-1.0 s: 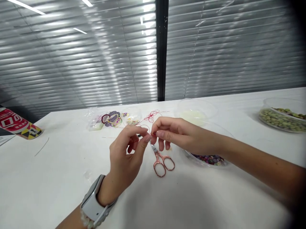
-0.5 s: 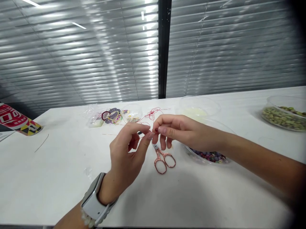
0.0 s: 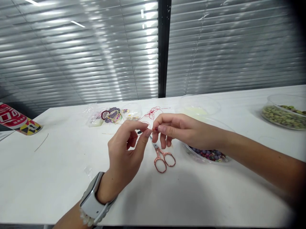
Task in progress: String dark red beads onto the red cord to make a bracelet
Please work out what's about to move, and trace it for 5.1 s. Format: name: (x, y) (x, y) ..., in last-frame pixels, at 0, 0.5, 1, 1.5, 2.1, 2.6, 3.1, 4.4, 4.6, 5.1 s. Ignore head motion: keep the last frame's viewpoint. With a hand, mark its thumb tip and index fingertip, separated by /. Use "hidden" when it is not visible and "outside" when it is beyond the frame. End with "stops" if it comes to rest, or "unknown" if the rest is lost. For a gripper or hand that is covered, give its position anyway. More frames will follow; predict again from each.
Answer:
left hand: (146, 132)/(148, 131) (147, 131)/(148, 131) (149, 132)/(151, 134) (154, 136)/(156, 136) (157, 136)/(157, 137) (154, 134)/(154, 134) (155, 134)/(153, 138) (153, 130)/(145, 137) (152, 130)/(142, 139) (152, 129)/(141, 139)
right hand: (156, 127)/(153, 135) (156, 127)/(153, 135) (155, 131)/(155, 139) (157, 139)/(159, 144) (160, 131)/(167, 139) (159, 135)/(155, 131) (161, 135)/(152, 136) (158, 139)/(161, 137) stops

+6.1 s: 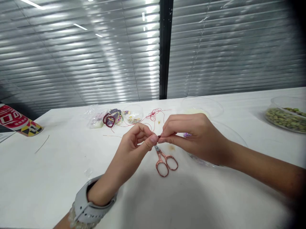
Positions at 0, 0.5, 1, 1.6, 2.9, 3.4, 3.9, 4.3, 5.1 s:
red cord: (154, 130) (157, 141) (162, 135) (158, 132) (156, 132) (143, 139) (153, 133) (155, 132) (157, 140)
dark red bead: (159, 137) (155, 169) (158, 160) (162, 157) (162, 157) (157, 152) (152, 166) stops
left hand: (158, 134)/(154, 139) (156, 136)/(168, 141) (148, 127)/(152, 127) (152, 128)/(149, 128) (147, 127)/(143, 129) (125, 114)/(129, 117) (147, 132)/(144, 143) (155, 137)/(153, 149) (152, 142)/(151, 155)
right hand: (161, 137)/(168, 147) (162, 139)/(173, 151) (181, 112)/(185, 118) (214, 161)/(190, 136) (213, 147)/(206, 149) (210, 145)/(211, 151) (177, 127)/(178, 139) (164, 125)/(165, 134) (164, 136)/(167, 141)

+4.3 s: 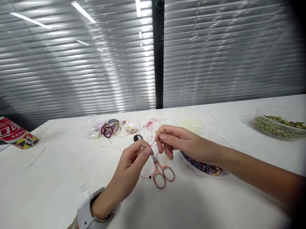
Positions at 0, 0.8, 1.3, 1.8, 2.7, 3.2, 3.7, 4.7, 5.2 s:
red cord: (150, 142) (152, 150) (151, 152) (150, 154) (151, 155) (151, 154) (153, 153) (154, 146) (156, 152)
dark red bead: (150, 177) (150, 177) (150, 177) (150, 177) (150, 177) (150, 177) (150, 178) (150, 180) (151, 187)
dark red bead: hidden (161, 145) (159, 151) (159, 153) (158, 152) (157, 153) (157, 158) (151, 171) (148, 178)
left hand: (150, 147)/(149, 160) (148, 152)/(146, 166) (145, 157)/(138, 170) (146, 159)/(140, 171) (148, 157)/(140, 171) (149, 157)/(144, 170) (152, 160)/(146, 172) (158, 155)/(162, 160) (159, 155)/(161, 162)
right hand: (158, 136)/(159, 144) (159, 147)/(162, 151) (158, 159)/(161, 156) (159, 159)/(160, 159) (156, 157)/(159, 157) (157, 158)/(161, 158) (156, 163)/(162, 162) (157, 155)/(164, 160) (157, 150)/(163, 157)

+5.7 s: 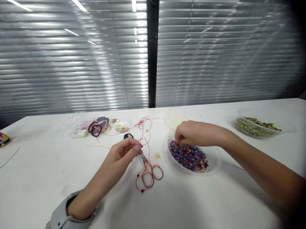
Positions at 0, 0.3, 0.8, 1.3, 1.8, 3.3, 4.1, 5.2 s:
red cord: (146, 151) (146, 151) (146, 151) (147, 149) (144, 146) (147, 151) (149, 151) (149, 158)
dark red bead: (138, 176) (138, 175) (138, 175) (139, 175) (137, 176) (135, 183) (134, 189) hidden
left hand: (141, 145)/(141, 151) (139, 143)/(139, 150) (140, 144)/(140, 151) (141, 146)/(141, 152) (135, 143)/(135, 150) (146, 150)/(142, 161) (147, 151)/(144, 162) (151, 161)/(146, 172)
right hand: (187, 142)/(186, 149) (184, 143)/(183, 148) (184, 142)/(182, 148) (185, 144)/(185, 151) (178, 141)/(170, 140) unknown

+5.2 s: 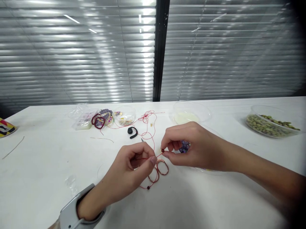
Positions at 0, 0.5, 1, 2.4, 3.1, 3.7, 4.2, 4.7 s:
red cord: (155, 153) (155, 154) (154, 148) (154, 149) (154, 149) (154, 148) (153, 146) (151, 146)
dark red bead: (163, 150) (161, 153) hidden (156, 151) (156, 152) hidden hidden (156, 149)
left hand: (158, 157)/(152, 168) (156, 158)/(149, 167) (153, 150)/(150, 159) (154, 153)/(152, 160) (154, 152)/(152, 160) (156, 151)/(157, 157) (159, 149)/(156, 156) (158, 148)/(155, 158)
right hand: (167, 155)/(168, 156) (167, 155)/(169, 158) (166, 151)/(169, 157) (163, 149)/(161, 154) (162, 149)/(161, 156) (161, 147)/(161, 154) (160, 148)/(156, 156) (160, 148)/(152, 151)

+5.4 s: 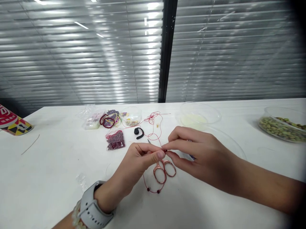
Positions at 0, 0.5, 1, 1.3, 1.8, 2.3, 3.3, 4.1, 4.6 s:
red cord: (162, 148) (163, 152) (162, 150) (164, 145) (164, 146) (160, 143) (162, 145) (159, 141) (157, 144)
dark red bead: (158, 191) (158, 192) (159, 193) (158, 184) (161, 188) (165, 186) (164, 185) (162, 190) (160, 190)
dark red bead: (148, 190) (148, 192) (149, 193) (155, 181) (158, 182) (162, 183) (161, 181) (157, 187) (155, 187)
dark red bead: (165, 151) (166, 152) (166, 154) (159, 152) (157, 177) (160, 180) (160, 178) (155, 184) (150, 182)
left hand: (170, 152)/(168, 160) (172, 160)/(169, 169) (167, 150)/(159, 171) (160, 141)/(170, 146) (167, 153)/(172, 155) (159, 142)/(162, 145) (162, 147)/(164, 150) (152, 141)/(149, 153) (150, 144)/(150, 157)
right hand: (171, 151)/(172, 162) (175, 151)/(173, 161) (175, 150)/(177, 162) (178, 142)/(179, 150) (180, 136)/(179, 142) (216, 136)/(215, 145) (211, 142)/(204, 148) (175, 138)/(165, 132) (168, 139)/(164, 130)

